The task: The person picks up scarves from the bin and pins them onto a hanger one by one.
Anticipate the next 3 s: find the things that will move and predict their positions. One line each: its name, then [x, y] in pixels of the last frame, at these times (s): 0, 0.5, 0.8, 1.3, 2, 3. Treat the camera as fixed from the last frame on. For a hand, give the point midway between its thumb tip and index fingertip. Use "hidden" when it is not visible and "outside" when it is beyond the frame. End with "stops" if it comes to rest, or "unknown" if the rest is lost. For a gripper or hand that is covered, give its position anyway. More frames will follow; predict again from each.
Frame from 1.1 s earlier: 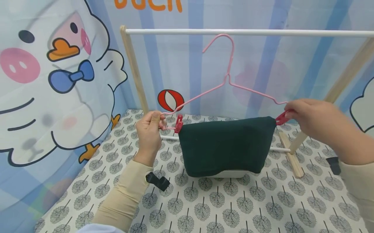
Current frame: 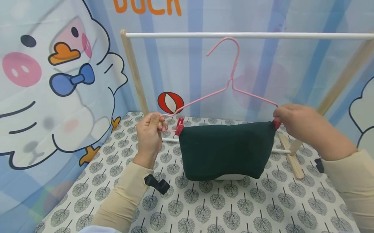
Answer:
pink wire hanger: [230, 87] [230, 86] [230, 86] [224, 85] [228, 91] [225, 99]
dark green scarf: [227, 150] [227, 151] [226, 151] [224, 149] [229, 160] [226, 165]
red clothespin: [276, 123] [278, 124] [275, 124] [273, 117] [284, 133] [281, 142]
red clothespin: [179, 126] [179, 126] [180, 126] [176, 126] [176, 130] [175, 133]
right hand: [271, 120] [273, 119] [267, 120] [265, 113] [281, 115] [276, 131]

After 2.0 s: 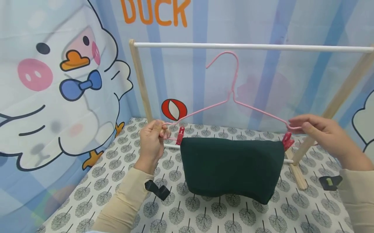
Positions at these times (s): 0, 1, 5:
pink wire hanger: [231, 99] [228, 106] hidden
red clothespin: [287, 141] [283, 149] hidden
right hand: [284, 123] [279, 138] unknown

